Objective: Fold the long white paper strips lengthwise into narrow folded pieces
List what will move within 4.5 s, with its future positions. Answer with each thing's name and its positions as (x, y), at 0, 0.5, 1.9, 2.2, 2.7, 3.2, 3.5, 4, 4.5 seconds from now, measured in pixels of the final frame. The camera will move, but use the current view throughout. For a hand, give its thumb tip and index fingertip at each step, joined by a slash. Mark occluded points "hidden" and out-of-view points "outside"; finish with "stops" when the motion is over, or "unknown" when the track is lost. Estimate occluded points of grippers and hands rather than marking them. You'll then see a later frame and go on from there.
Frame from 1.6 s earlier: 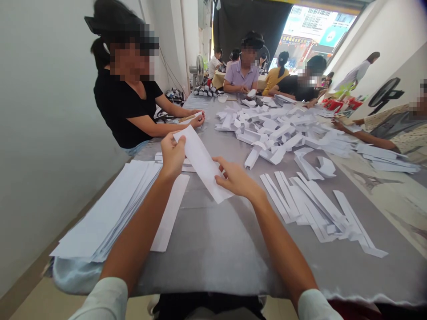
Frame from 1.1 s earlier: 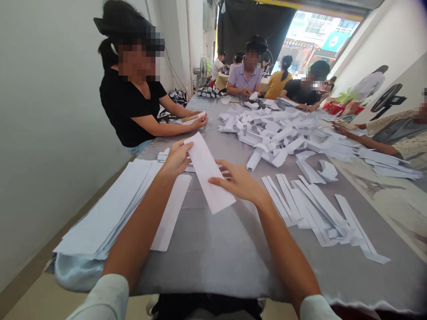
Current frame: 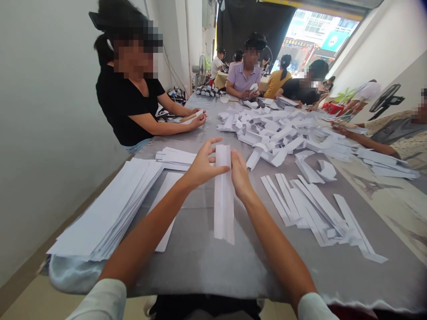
long white paper strip: (223, 191) (222, 189) (210, 184) (213, 187) (214, 182) (218, 176) (215, 171) (213, 169) (208, 162)
left hand: (231, 170)/(224, 141) (231, 153)/(228, 149) (223, 148)/(217, 147) (226, 149)/(221, 151) (225, 150)/(220, 155) (228, 149)/(221, 159) (220, 146)/(215, 155) (210, 144)/(208, 152) (202, 140)/(199, 146)
right hand: (233, 148)/(223, 155) (231, 149)/(229, 163) (220, 155)/(217, 168) (220, 154)/(219, 168) (218, 156)/(217, 170) (219, 155)/(217, 170) (213, 164)/(212, 168) (222, 185)/(212, 174) (228, 181)/(216, 164)

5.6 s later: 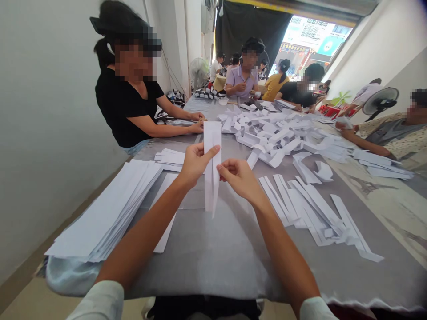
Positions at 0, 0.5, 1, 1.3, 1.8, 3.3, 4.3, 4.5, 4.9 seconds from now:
long white paper strip: (212, 167) (211, 177) (206, 173) (205, 171) (206, 171) (195, 160) (212, 158) (212, 156) (210, 151)
left hand: (224, 146)/(217, 155) (224, 148)/(215, 160) (216, 144)/(210, 153) (215, 144)/(210, 152) (218, 144)/(212, 154) (201, 131)/(199, 143) (228, 157)/(221, 159) (224, 152)/(220, 153) (224, 153)/(218, 155)
right hand: (216, 165)/(217, 172) (214, 161)/(217, 176) (206, 170)/(212, 183) (203, 174)/(212, 187) (208, 165)/(212, 180) (199, 173)/(202, 179) (214, 161)/(216, 174) stops

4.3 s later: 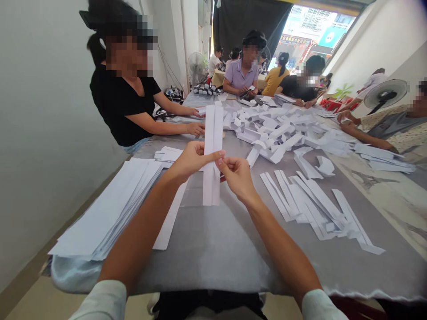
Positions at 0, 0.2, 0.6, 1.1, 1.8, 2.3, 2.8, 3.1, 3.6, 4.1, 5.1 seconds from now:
long white paper strip: (213, 155) (212, 153) (210, 147) (199, 135) (196, 133) (209, 141) (195, 132) (206, 135) (211, 145) (204, 143) (232, 144)
left hand: (229, 153)/(222, 156) (224, 149)/(220, 149) (225, 149)/(219, 152) (219, 139)/(211, 139) (212, 133)/(205, 133) (222, 140)/(216, 140) (224, 142)/(217, 140) (232, 150)/(227, 150) (226, 147)/(221, 151) (217, 143)/(212, 148) (231, 166)/(232, 160)
right hand: (215, 158)/(217, 171) (215, 157)/(215, 169) (216, 156)/(215, 169) (228, 165)/(216, 158) (233, 154)/(232, 145) (235, 156)/(234, 150) (251, 145)/(242, 145) (229, 153)/(231, 158) (224, 163)/(224, 169) (211, 181)/(218, 185) (230, 159)/(231, 160)

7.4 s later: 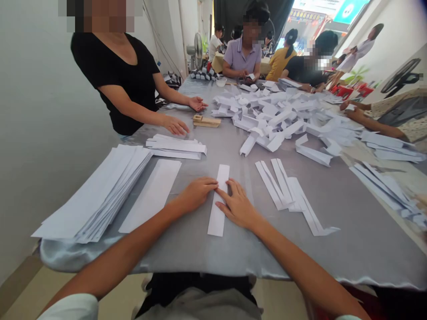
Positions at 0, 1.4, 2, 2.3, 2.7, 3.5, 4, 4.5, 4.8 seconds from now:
long white paper strip: (219, 199) (215, 198) (215, 199) (214, 199) (214, 200) (213, 199) (218, 190) (224, 177) (221, 172)
left hand: (204, 191)/(221, 188) (212, 187)/(213, 188) (213, 193)/(223, 190) (220, 196)/(224, 187) (220, 195)/(225, 183) (230, 175)/(229, 162) (216, 169)/(217, 166) (219, 192)/(220, 181) (224, 193)/(220, 177)
right hand: (218, 203)/(215, 189) (218, 213)/(212, 206) (214, 219)/(215, 200) (210, 229)/(210, 221) (212, 228)/(212, 223) (202, 238)/(210, 221) (209, 223)/(217, 200) (224, 201)/(225, 185) (232, 191)/(229, 183)

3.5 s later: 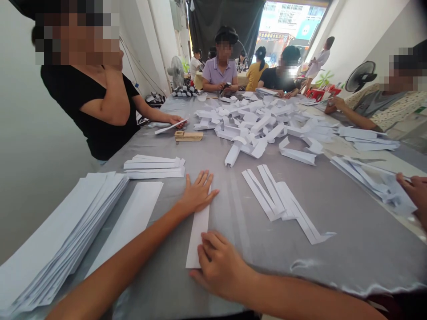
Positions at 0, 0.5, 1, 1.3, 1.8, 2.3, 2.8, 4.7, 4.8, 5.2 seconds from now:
long white paper strip: (200, 220) (204, 210) (208, 194) (204, 190) (213, 183) (212, 188) (210, 191) (201, 182) (202, 179) (204, 178)
left hand: (217, 189)/(215, 176) (200, 186)/(202, 182) (204, 212)/(205, 200) (209, 213)/(205, 195) (208, 214)/(209, 203) (205, 214)/(211, 205) (205, 214)/(210, 209) (214, 219)/(208, 226) (214, 218)/(209, 224) (210, 214)/(207, 220)
right hand: (188, 272)/(198, 249) (196, 251)/(203, 223) (211, 222)/(211, 203) (217, 210)/(214, 201) (213, 215)/(214, 200) (215, 214)/(213, 201) (219, 213)/(214, 210) (211, 218)/(212, 220) (212, 217)/(211, 216) (211, 217)/(212, 214)

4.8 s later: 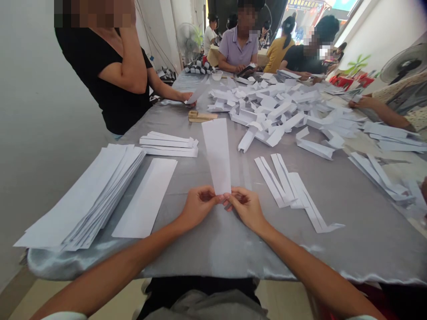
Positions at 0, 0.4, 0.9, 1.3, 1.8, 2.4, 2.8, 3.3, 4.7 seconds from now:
long white paper strip: (218, 159) (219, 159) (223, 159) (216, 158) (242, 174) (227, 169) (211, 179) (230, 179) (284, 189)
left hand: (227, 196)/(221, 201) (223, 193)/(219, 198) (223, 192)/(219, 201) (221, 191)/(220, 197) (227, 203)/(221, 214) (227, 205)/(225, 214) (223, 205)/(222, 214) (221, 202)/(222, 209) (204, 190)/(208, 184)
right hand: (225, 195)/(223, 195) (224, 195)/(223, 193) (225, 194)/(226, 202) (228, 192)/(229, 186) (233, 190)/(239, 178) (238, 190)/(233, 175) (225, 201)/(220, 197) (225, 198)/(225, 189) (250, 182)/(249, 175)

